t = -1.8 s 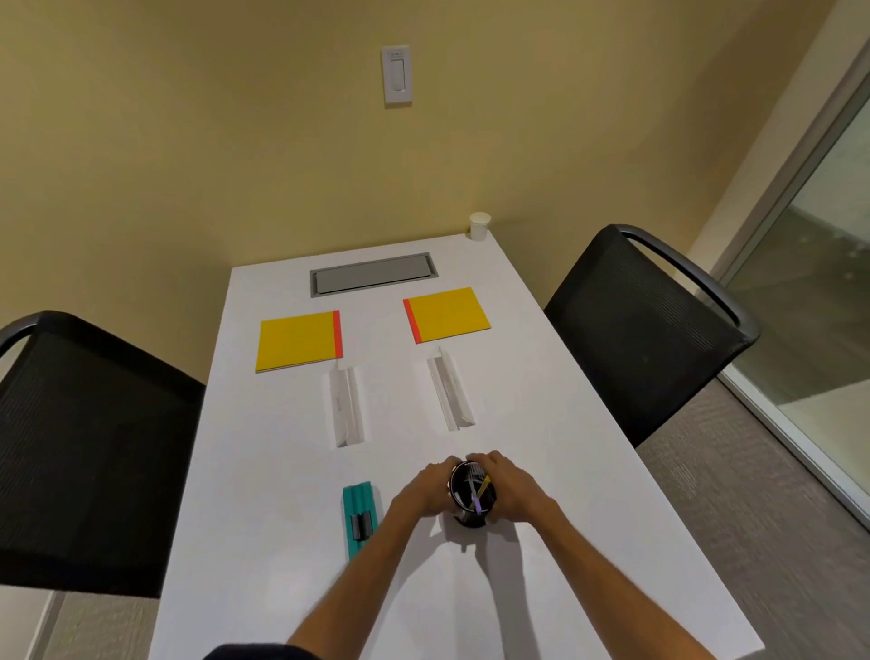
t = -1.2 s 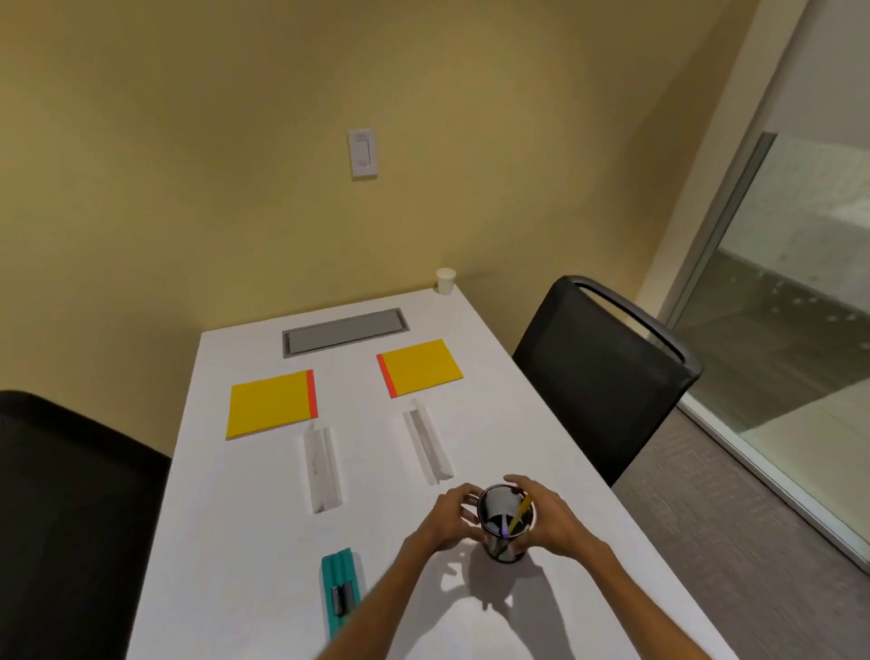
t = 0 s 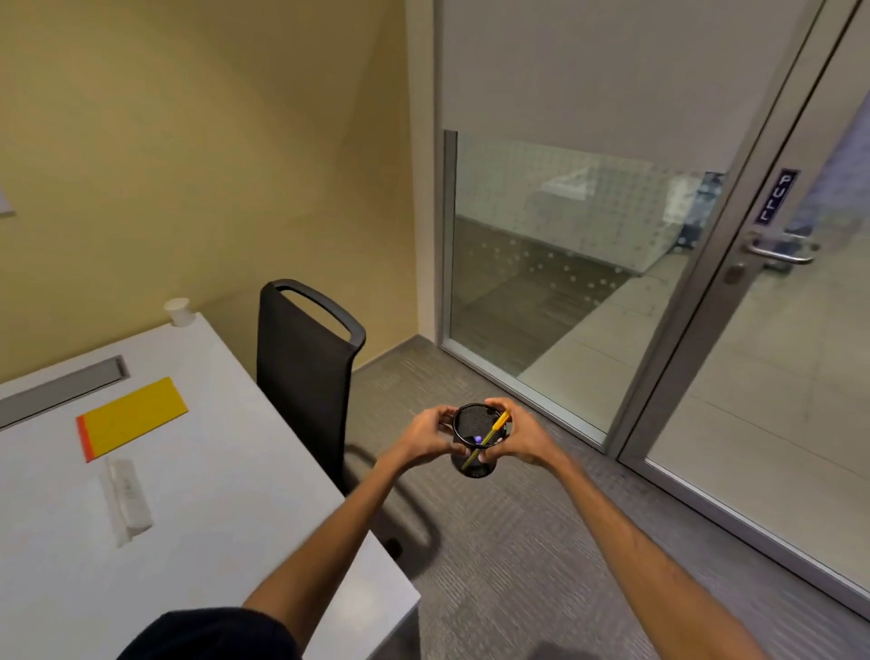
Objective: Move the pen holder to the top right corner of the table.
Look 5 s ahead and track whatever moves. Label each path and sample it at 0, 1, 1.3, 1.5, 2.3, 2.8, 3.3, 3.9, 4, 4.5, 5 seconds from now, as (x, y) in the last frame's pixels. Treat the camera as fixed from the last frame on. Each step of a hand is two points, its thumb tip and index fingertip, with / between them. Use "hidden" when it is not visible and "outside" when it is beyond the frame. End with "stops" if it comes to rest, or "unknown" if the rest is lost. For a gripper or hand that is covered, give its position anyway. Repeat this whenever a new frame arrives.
black mesh pen holder: (477, 438) (507, 322) (480, 292) (460, 272) (349, 251) (280, 263) (225, 278) (145, 312) (128, 315) (80, 331) (72, 349)
left hand: (466, 455)/(459, 418) (506, 326)/(496, 312) (481, 294)/(469, 283) (462, 273)/(451, 265) (354, 249)/(337, 249) (289, 255)/(267, 257) (236, 266)/(215, 268) (152, 299)/(132, 300) (134, 302)/(114, 302) (90, 323)/(60, 322) (87, 339)/(61, 340)
right hand: (484, 463)/(488, 409) (515, 331)/(515, 307) (487, 297)/(484, 277) (469, 276)/(464, 258) (360, 248)/(347, 236) (295, 256)/(274, 247) (242, 264)/(208, 259) (162, 289)/(126, 289) (144, 293)/(109, 292) (93, 311)/(67, 307) (82, 331)/(55, 325)

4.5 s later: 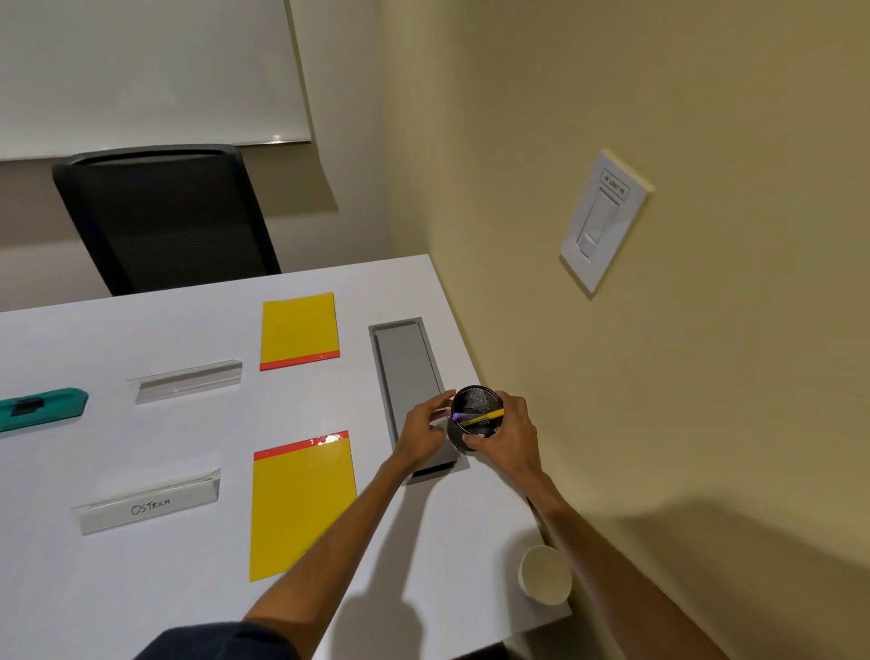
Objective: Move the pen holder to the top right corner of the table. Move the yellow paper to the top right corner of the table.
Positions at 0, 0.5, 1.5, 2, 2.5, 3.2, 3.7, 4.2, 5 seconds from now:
left hand: (435, 436)/(451, 397) (435, 432)/(454, 399) (450, 408)/(451, 402) (427, 419)/(426, 417) (325, 521)/(313, 509) outside unknown
right hand: (460, 437)/(489, 399) (460, 422)/(490, 388) (476, 421)/(486, 383) (450, 425)/(462, 400) (378, 499)/(386, 468) outside unknown

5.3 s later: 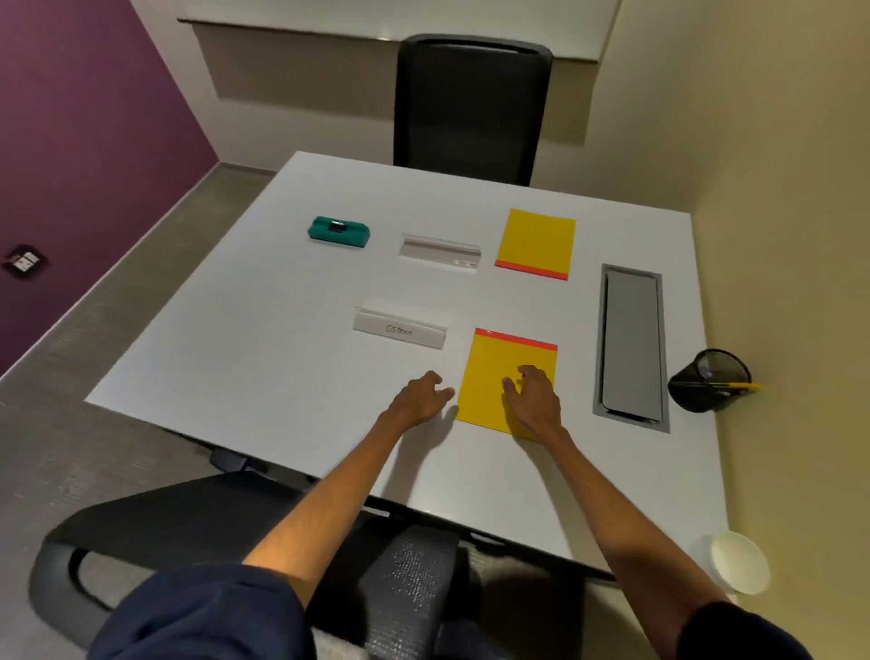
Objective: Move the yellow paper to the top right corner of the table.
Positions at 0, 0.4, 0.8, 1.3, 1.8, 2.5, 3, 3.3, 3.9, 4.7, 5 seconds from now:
yellow paper pad with red edge: (507, 382) (507, 382) (508, 385) (505, 390) (537, 382) (608, 429) (624, 448) (644, 454) (656, 455) stops
left hand: (452, 390)/(439, 383) (490, 415)/(463, 394) (486, 405)/(464, 397) (472, 418)/(453, 414) (493, 396)/(488, 380) (574, 415)/(574, 394) (596, 415)/(589, 406) (621, 427)/(608, 413) (639, 467)/(616, 397) (636, 481)/(619, 420) (639, 465)/(621, 420)
right hand: (508, 380)/(522, 370) (540, 406)/(558, 397) (544, 413)/(544, 411) (548, 414)/(541, 399) (567, 421)/(576, 407) (653, 464)/(706, 466) (677, 465)/(701, 459) (702, 480)/(722, 466) (644, 467)/(688, 442) (647, 484)/(701, 443) (652, 469)/(692, 442)

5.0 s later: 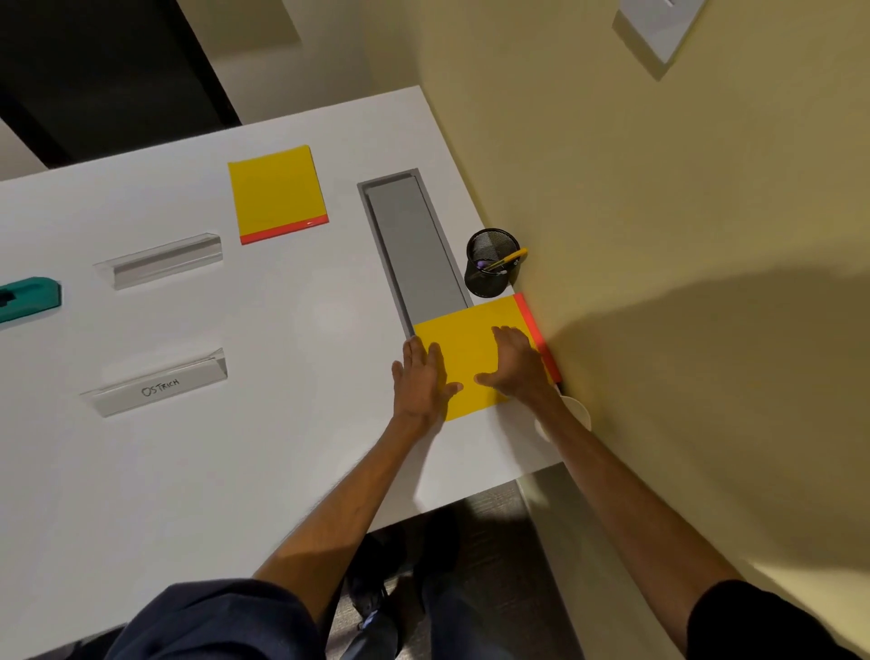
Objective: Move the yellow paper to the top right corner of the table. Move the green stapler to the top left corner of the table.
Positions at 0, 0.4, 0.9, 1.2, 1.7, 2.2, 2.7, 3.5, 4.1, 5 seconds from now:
left hand: (462, 382)/(433, 346) (367, 369)/(352, 352) (152, 458)/(137, 440) outside outside outside outside outside outside outside
right hand: (476, 377)/(498, 329) (418, 359)/(428, 333) (213, 406)/(231, 378) outside/(15, 505) outside outside outside outside outside outside

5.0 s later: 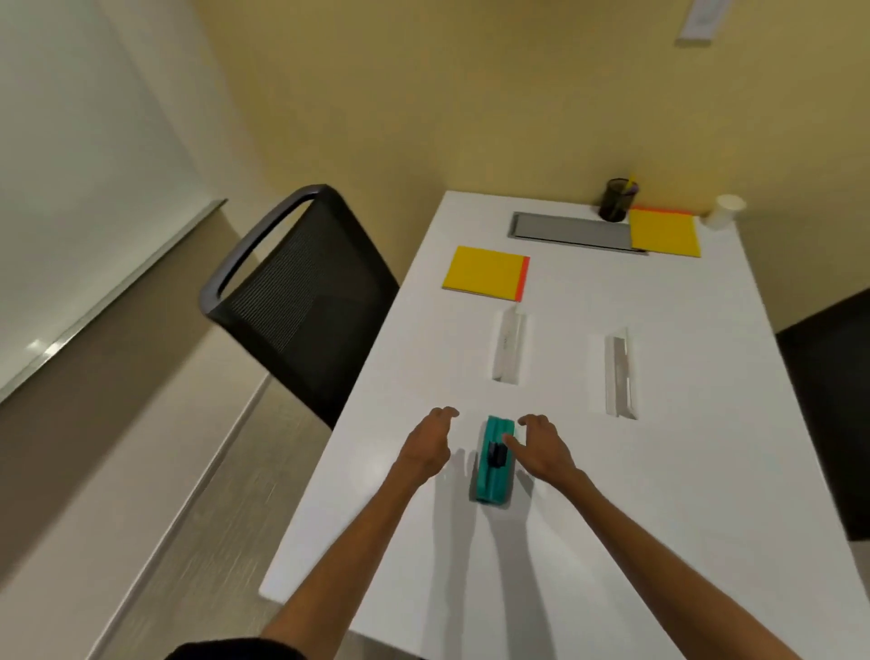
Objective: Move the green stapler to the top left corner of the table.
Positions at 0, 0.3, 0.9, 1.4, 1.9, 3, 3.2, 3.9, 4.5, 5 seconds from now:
green stapler: (495, 460) (495, 460) (494, 458) (484, 457) (454, 460) (135, 508) (74, 504) (92, 350) (176, 248) (236, 198)
left hand: (439, 441)/(454, 413) (481, 428)/(495, 396) (483, 442)/(495, 419) (463, 461)/(472, 418) (431, 473)/(431, 434) (106, 548)/(86, 505) (41, 544)/(22, 505) (67, 360)/(61, 343) (157, 255)/(153, 236) (219, 202)/(218, 187)
right hand: (507, 435)/(521, 423) (497, 447)/(525, 434) (482, 469)/(508, 463) (486, 483)/(499, 459) (467, 489)/(473, 450) (149, 529)/(149, 478) (86, 523)/(86, 476) (102, 356)/(103, 332) (179, 254)/(186, 238) (236, 200)/(244, 189)

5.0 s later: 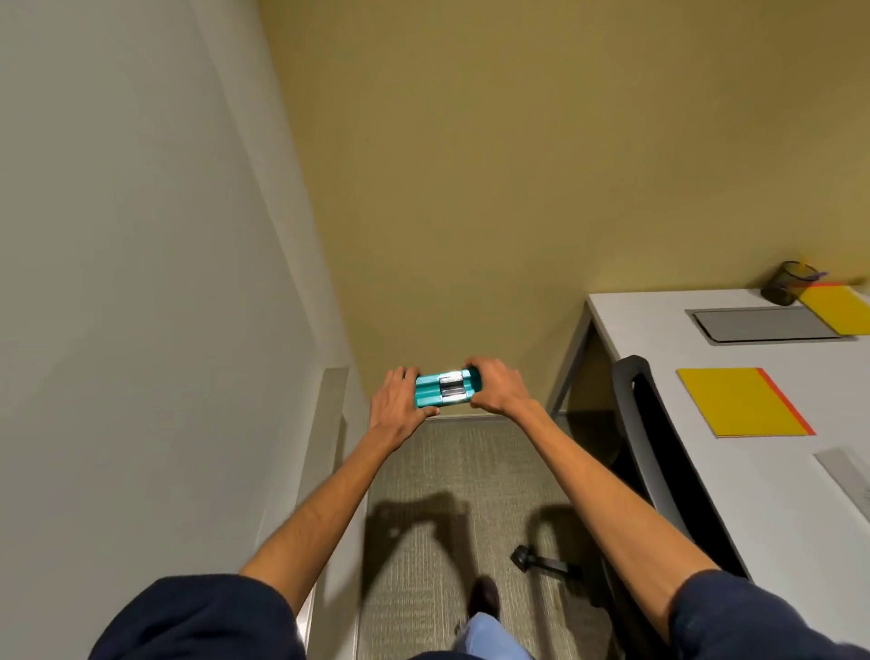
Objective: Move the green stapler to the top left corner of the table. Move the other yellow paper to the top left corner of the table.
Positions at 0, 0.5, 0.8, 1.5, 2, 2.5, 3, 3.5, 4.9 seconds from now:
green stapler: (447, 388) (496, 301) (544, 284) (671, 275) (714, 265) (721, 271) (730, 282) stops
left hand: (443, 406)/(420, 376) (489, 314)/(475, 291) (534, 296)/(525, 273) (654, 284)/(657, 265) (697, 277)/(692, 264) (696, 287)/(696, 274) (714, 295)/(709, 283) (716, 297)/(708, 282) (717, 374)/(728, 366)
right hand: (474, 397)/(468, 375) (514, 315)/(515, 294) (557, 300)/(561, 281) (679, 289)/(691, 278) (723, 281)/(750, 276) (741, 278)/(758, 274) (749, 290)/(762, 284) (750, 289)/(765, 288) (750, 408)/(769, 431)

